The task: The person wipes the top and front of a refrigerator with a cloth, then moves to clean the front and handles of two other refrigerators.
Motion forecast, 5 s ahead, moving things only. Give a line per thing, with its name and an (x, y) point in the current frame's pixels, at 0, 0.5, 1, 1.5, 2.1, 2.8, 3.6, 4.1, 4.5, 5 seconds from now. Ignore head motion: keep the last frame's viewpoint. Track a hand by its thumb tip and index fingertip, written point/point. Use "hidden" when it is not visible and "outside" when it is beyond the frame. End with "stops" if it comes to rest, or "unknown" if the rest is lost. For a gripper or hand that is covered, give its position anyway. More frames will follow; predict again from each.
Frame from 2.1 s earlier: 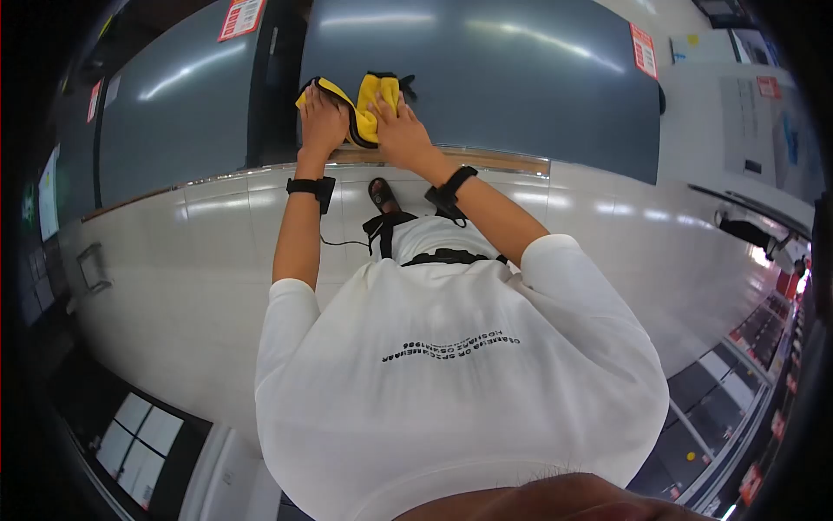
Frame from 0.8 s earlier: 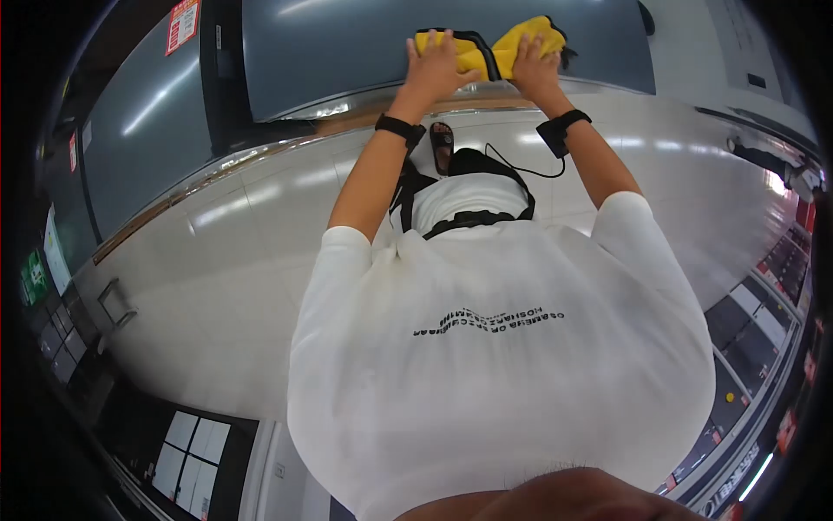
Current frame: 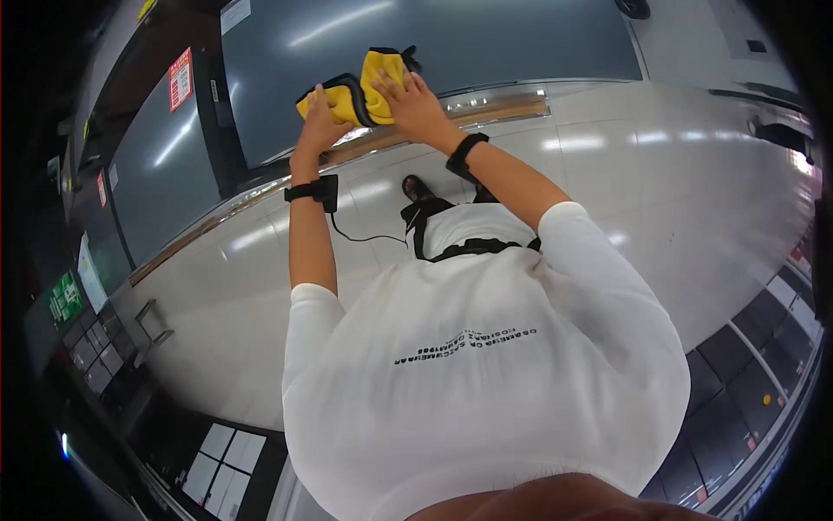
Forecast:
yellow and grey cleaning cloth: (359, 94) (536, 69) (477, 83) (444, 81) (415, 90) (491, 69) (436, 66) (614, 63) (551, 50) (516, 44)
left hand: (350, 125)/(316, 88) (514, 87)/(513, 55) (440, 104)/(442, 93) (422, 109)/(416, 90) (390, 118)/(383, 108) (481, 101)/(478, 81) (423, 62)/(375, 60) (614, 69)/(590, 38) (527, 40)/(489, 20) (475, 29)/(427, 28)
right hand: (396, 108)/(379, 80) (558, 91)/(552, 58) (493, 101)/(504, 63) (467, 91)/(464, 69) (449, 91)/(447, 70) (518, 81)/(504, 60) (474, 80)/(465, 50) (625, 77)/(631, 53) (583, 74)/(582, 47) (570, 66)/(557, 40)

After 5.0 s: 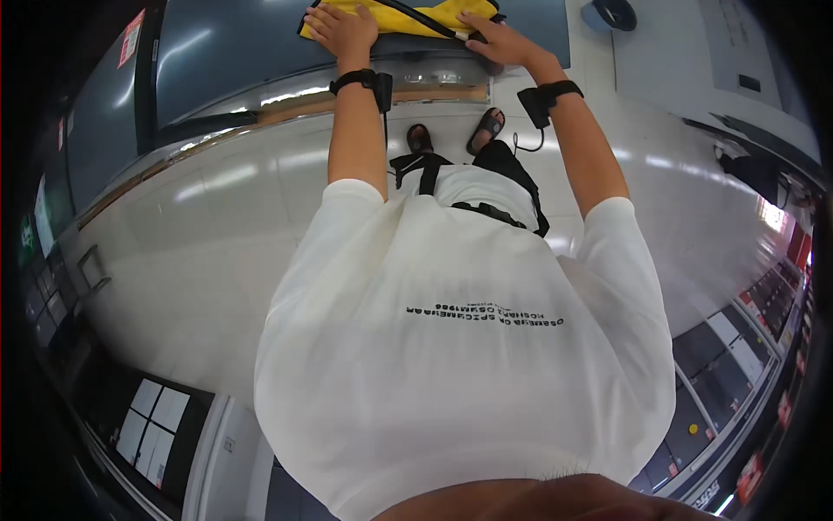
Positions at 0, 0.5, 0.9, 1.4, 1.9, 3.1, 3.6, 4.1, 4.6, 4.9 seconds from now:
yellow and grey cleaning cloth: (406, 18) (422, 22) (446, 11) (512, 31) (515, 35) (521, 17) (512, 35) outside outside outside
left hand: (362, 3)/(317, 3) (385, 18)/(343, 11) (425, 6)/outside (503, 33)/(461, 17) (500, 41)/(467, 23) (503, 30)/(465, 40) (488, 38)/(450, 52) (515, 12)/(487, 18) outside outside

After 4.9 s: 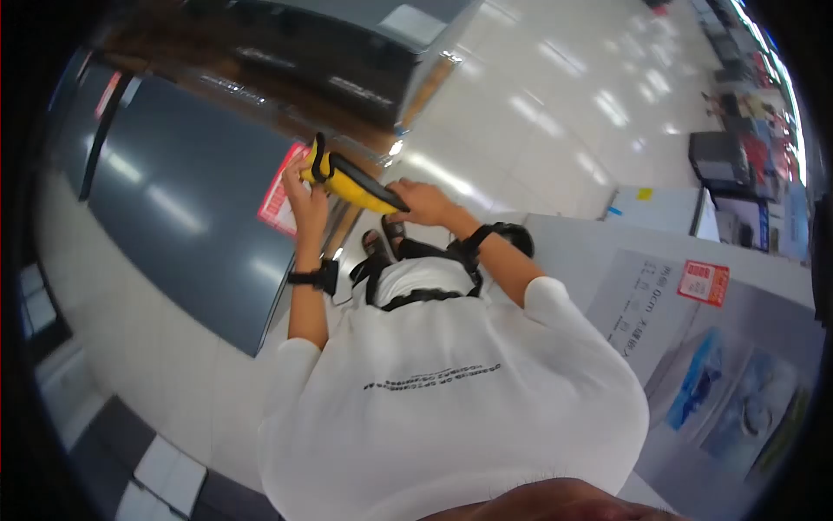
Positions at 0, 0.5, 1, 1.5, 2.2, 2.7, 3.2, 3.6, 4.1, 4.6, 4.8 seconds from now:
yellow and grey cleaning cloth: (351, 181) (492, 172) (549, 89) (595, 27) outside outside outside outside hidden hidden hidden
left hand: (313, 177)/(306, 163) (475, 162)/(471, 151) (534, 80)/(528, 74) (579, 24)/(579, 21) outside outside outside outside unknown
right hand: (393, 219)/(388, 189) (523, 190)/(530, 179) (575, 104)/(569, 97) (611, 27)/(604, 25) outside outside outside outside unknown

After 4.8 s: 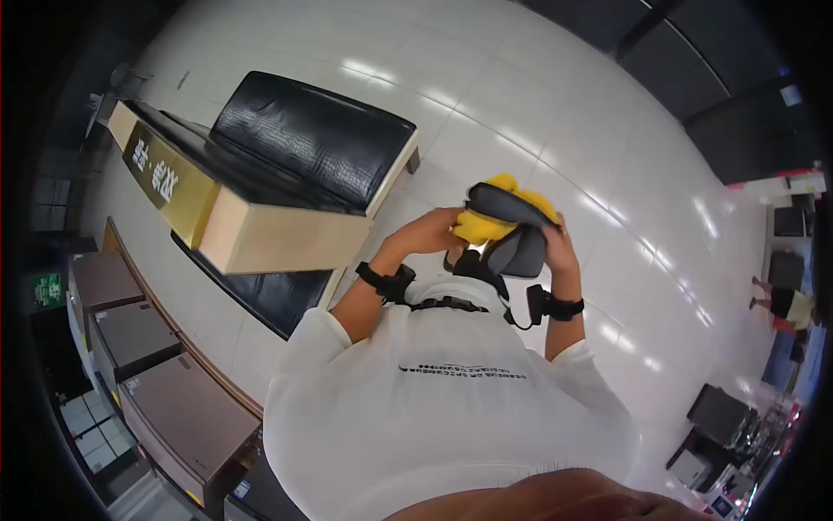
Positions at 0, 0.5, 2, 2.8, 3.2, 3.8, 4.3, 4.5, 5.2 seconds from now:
yellow and grey cleaning cloth: (506, 223) (537, 98) outside outside outside outside outside outside outside
left hand: (467, 239)/(474, 222) (506, 51)/(506, 62) outside outside outside outside outside outside outside
right hand: (534, 221)/(529, 207) (568, 126)/(549, 119) outside outside outside outside outside outside outside

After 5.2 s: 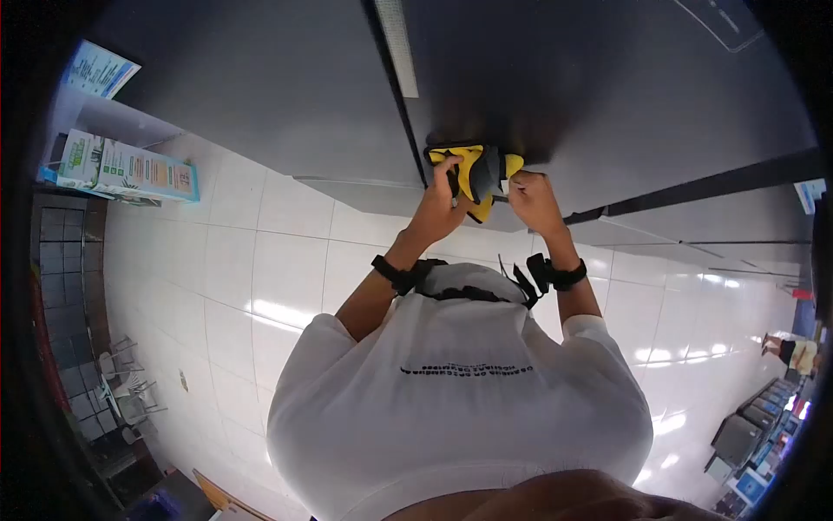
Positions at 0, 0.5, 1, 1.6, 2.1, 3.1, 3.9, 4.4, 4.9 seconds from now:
yellow and grey cleaning cloth: (474, 175) (524, 124) (517, 161) (564, 138) (539, 165) (583, 171) (525, 171) (581, 150) (609, 186)
left hand: (470, 195)/(458, 159) (526, 181)/(507, 112) (511, 203)/(516, 157) (556, 198)/(564, 133) (517, 200)/(529, 163) (558, 197)/(587, 169) (503, 203)/(509, 167) (554, 182)/(574, 152) (585, 206)/(599, 191)
right hand: (507, 182)/(507, 184) (591, 157)/(546, 144) (550, 173)/(554, 194) (603, 155)/(598, 157) (560, 169)/(560, 172) (593, 182)/(597, 169) (542, 181)/(553, 167) (589, 158)/(608, 142) (625, 187)/(629, 183)

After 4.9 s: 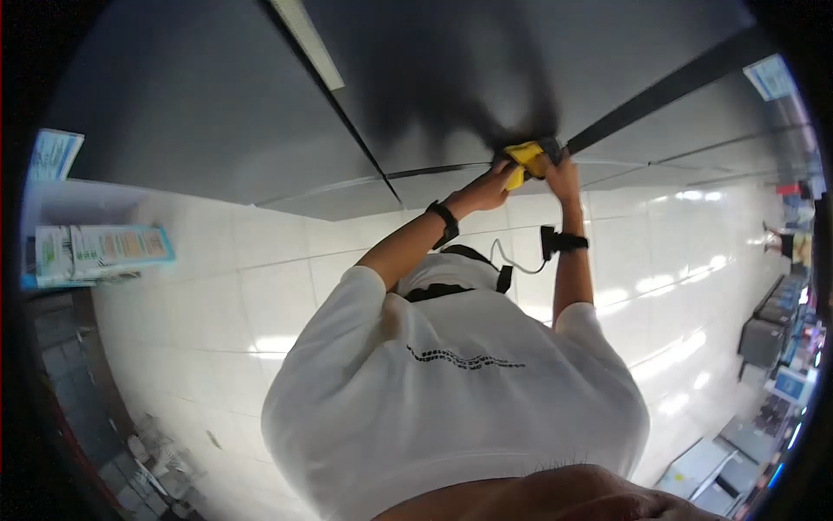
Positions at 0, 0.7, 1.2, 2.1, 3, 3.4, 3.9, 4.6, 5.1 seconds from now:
yellow and grey cleaning cloth: (528, 160) (445, 131) (411, 93) (302, 121) (226, 173) (179, 142) (192, 150) (218, 196) (286, 191)
left hand: (507, 187)/(519, 168) (395, 162)/(395, 125) (393, 156)/(366, 87) (348, 172)/(305, 114) (245, 181)/(205, 163) (182, 153)/(150, 131) (195, 163)/(167, 135) (226, 201)/(201, 144) (295, 213)/(289, 183)
right hand: (545, 156)/(551, 150) (491, 134)/(489, 122) (464, 111)/(463, 87) (367, 180)/(344, 112) (279, 206)/(242, 182) (204, 185)/(190, 148) (224, 188)/(204, 142) (227, 230)/(209, 187) (276, 200)/(298, 169)

